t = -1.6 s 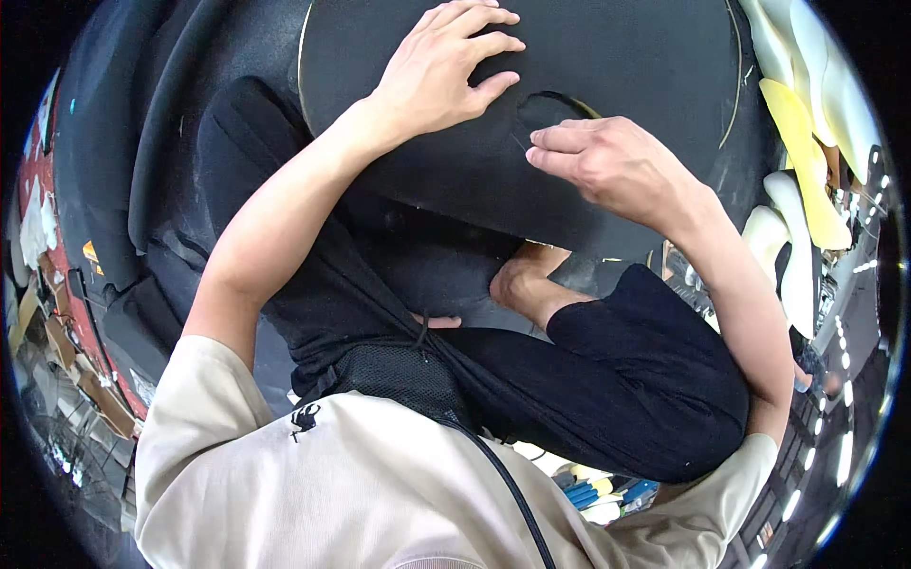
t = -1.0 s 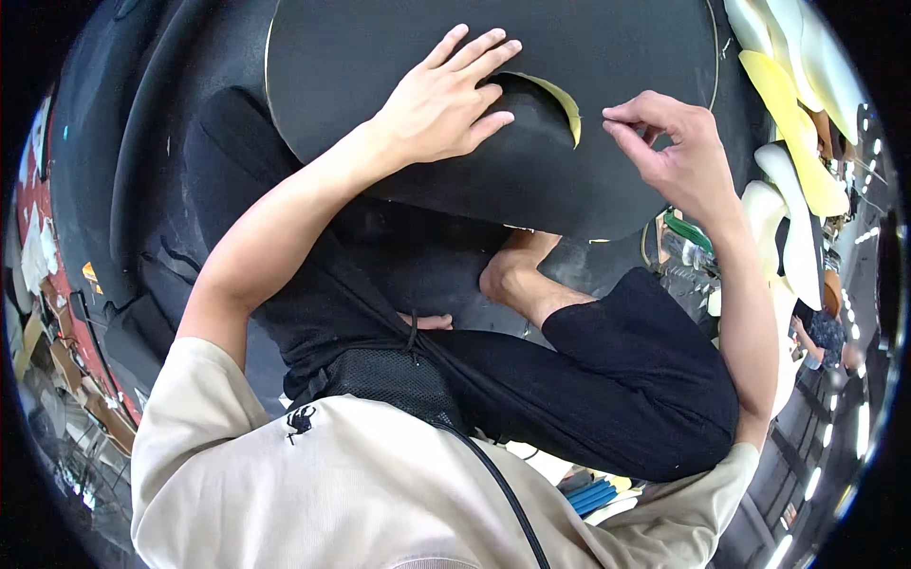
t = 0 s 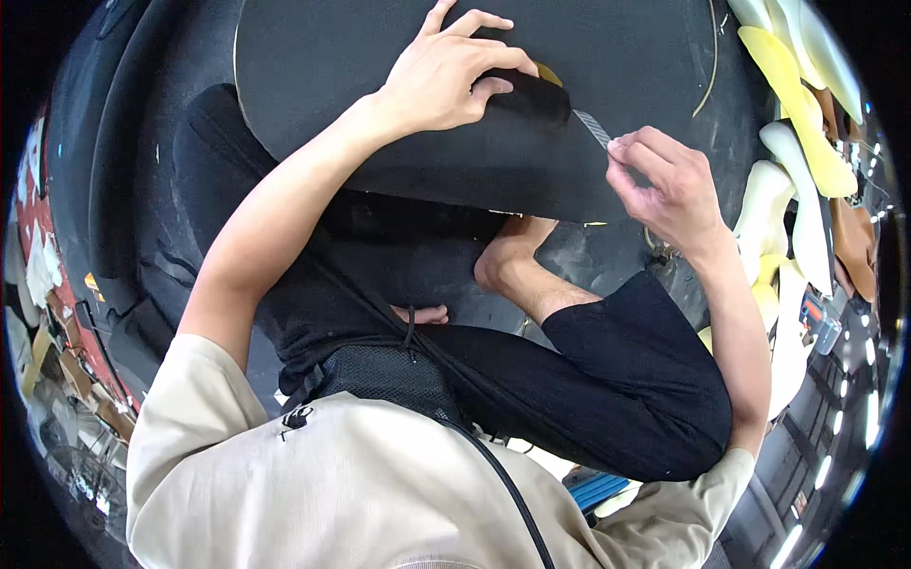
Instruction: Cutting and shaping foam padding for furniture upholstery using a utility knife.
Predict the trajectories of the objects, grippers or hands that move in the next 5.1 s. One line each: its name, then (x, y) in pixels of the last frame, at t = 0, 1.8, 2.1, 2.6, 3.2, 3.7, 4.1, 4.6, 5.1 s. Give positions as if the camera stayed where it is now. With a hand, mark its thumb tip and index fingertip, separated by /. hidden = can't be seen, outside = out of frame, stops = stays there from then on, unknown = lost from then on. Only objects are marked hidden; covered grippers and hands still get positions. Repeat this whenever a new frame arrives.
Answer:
yellow foam cushion with black fabric backing: (470, 68) (466, 72) (465, 70) (462, 70) (459, 74) (456, 77) (456, 78) (453, 82) (449, 82)
utility knife blade: (595, 129) (569, 146) (567, 143) (563, 139) (563, 138) (559, 135) (564, 137) (558, 137) (553, 130)
left hand: (504, 67)/(519, 63) (523, 78)/(516, 70) stops
right hand: (617, 161)/(620, 155) (586, 183)/(588, 170) (580, 179)/(587, 169) (572, 168)/(584, 164) (571, 162)/(580, 156) (570, 152)/(579, 149) (574, 154)/(584, 151) (568, 157)/(573, 154) (557, 143)/(556, 135)

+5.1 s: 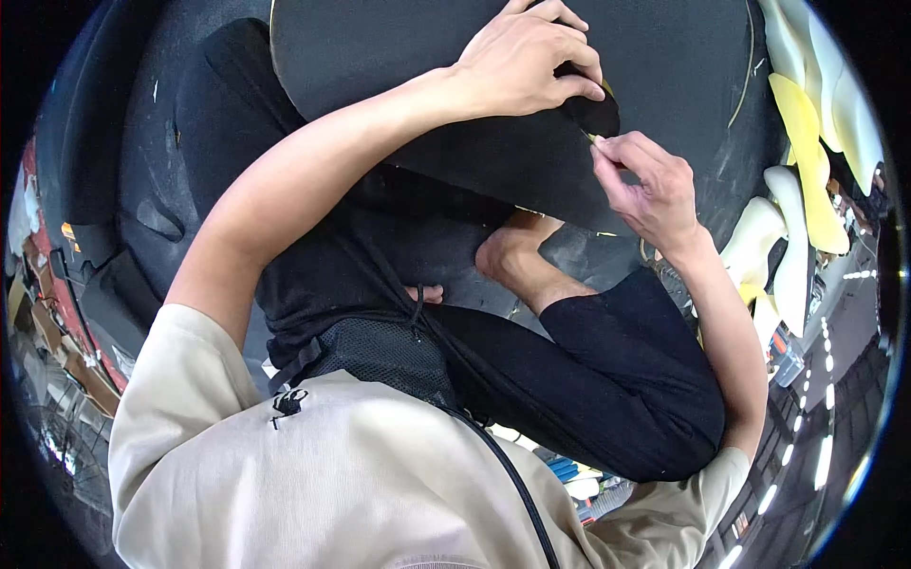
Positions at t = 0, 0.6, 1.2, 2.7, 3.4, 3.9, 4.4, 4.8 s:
yellow foam cushion with black fabric backing: (510, 71) (508, 82) (508, 82) (619, 47) (594, 24) outside (673, 13) (767, 35)
utility knife blade: (592, 139) (545, 114) (541, 106) hidden hidden (585, 260) stops
small oval black fabric cutout: (594, 108) (601, 82) (621, 13) hidden hidden hidden hidden hidden
left hand: (600, 89)/(591, 77) (610, 49)/(596, 41) outside (520, 164)/(564, 107) outside outside outside outside
right hand: (598, 156)/(600, 149) (564, 140)/(559, 128) (571, 125)/(576, 119) (595, 306)/(605, 299) (529, 281)/(539, 274) (591, 216)/(594, 209) (738, 204)/(738, 179) (850, 227)/(854, 223)

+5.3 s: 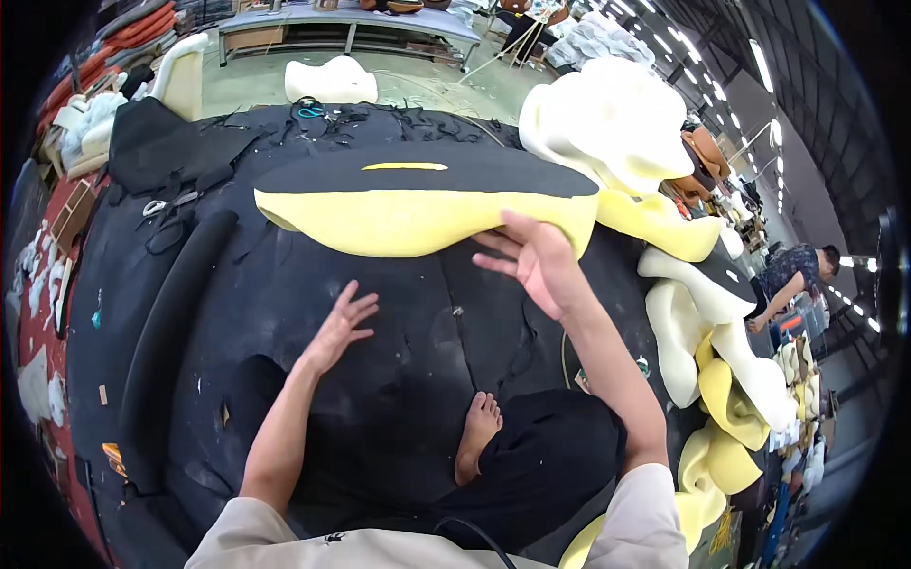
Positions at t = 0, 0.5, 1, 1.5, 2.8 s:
yellow foam cushion with black fabric backing: (434, 192) (367, 230) (333, 219) (344, 229) (718, 397)
left hand: (333, 312)/(352, 279) (254, 299)/(299, 276) (243, 281)/(255, 278) (260, 285)/(255, 272) (643, 179)/(646, 181)
right hand: (502, 225)/(487, 210) (530, 244)/(516, 232) (512, 252)/(498, 281) (513, 243)/(484, 244) (744, 542)/(748, 516)

